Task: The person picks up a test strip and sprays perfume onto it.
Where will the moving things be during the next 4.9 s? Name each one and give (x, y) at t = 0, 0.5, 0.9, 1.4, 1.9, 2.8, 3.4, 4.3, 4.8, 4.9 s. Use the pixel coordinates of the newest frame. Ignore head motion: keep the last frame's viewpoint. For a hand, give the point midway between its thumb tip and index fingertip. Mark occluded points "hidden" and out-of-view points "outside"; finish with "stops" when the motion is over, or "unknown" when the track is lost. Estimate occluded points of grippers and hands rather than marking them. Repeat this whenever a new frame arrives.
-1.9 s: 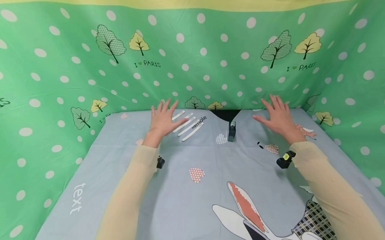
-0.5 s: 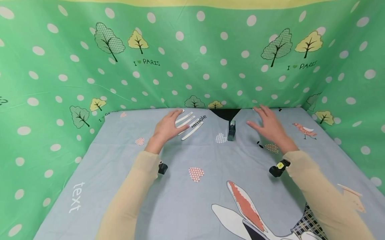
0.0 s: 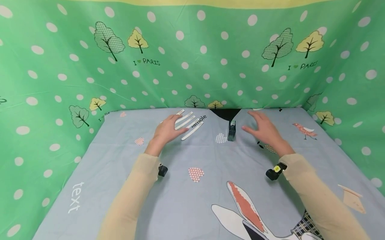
left hand: (182, 122) (181, 126) (181, 127) (182, 129) (182, 132) (183, 135) (181, 136) (181, 139) stops

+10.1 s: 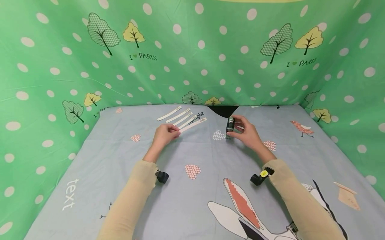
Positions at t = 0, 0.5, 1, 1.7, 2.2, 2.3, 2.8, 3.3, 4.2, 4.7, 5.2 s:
dark glass perfume bottle: (230, 127) (231, 126) (230, 126) (228, 126) (228, 127) (228, 128) (227, 129) stops
right hand: (229, 124) (230, 122) (229, 122) (226, 120) (225, 123) (224, 123) (222, 125) (220, 128) stops

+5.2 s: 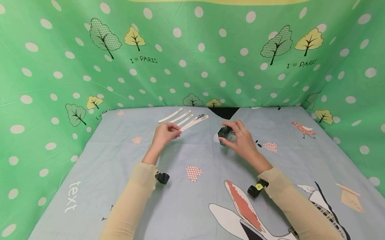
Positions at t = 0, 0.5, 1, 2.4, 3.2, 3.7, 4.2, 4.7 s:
white paper test strip: (194, 123) (193, 122) (191, 122) (185, 124) (177, 126) (172, 127) (165, 124) (158, 124)
left hand: (178, 131) (176, 131) (175, 131) (168, 133) (160, 135) (156, 135) (150, 134) (143, 134)
right hand: (219, 131) (221, 131) (222, 132) (226, 134) stops

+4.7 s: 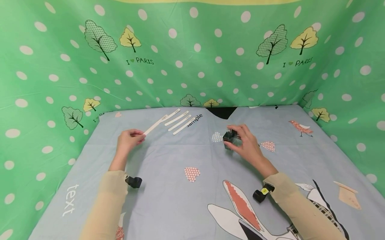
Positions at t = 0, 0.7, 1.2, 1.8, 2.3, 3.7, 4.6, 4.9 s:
white paper test strip: (155, 125) (149, 126) (143, 127) (139, 130) (137, 133) stops
left hand: (140, 136) (132, 138) (126, 140) (121, 141) (117, 140) (116, 139) (123, 137) (125, 138)

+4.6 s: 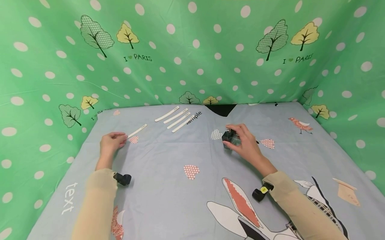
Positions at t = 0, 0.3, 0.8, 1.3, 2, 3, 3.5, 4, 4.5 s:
left hand: (121, 135) (123, 136) (127, 137) (130, 136) (136, 134) (147, 130) (153, 129) (158, 129) (164, 129)

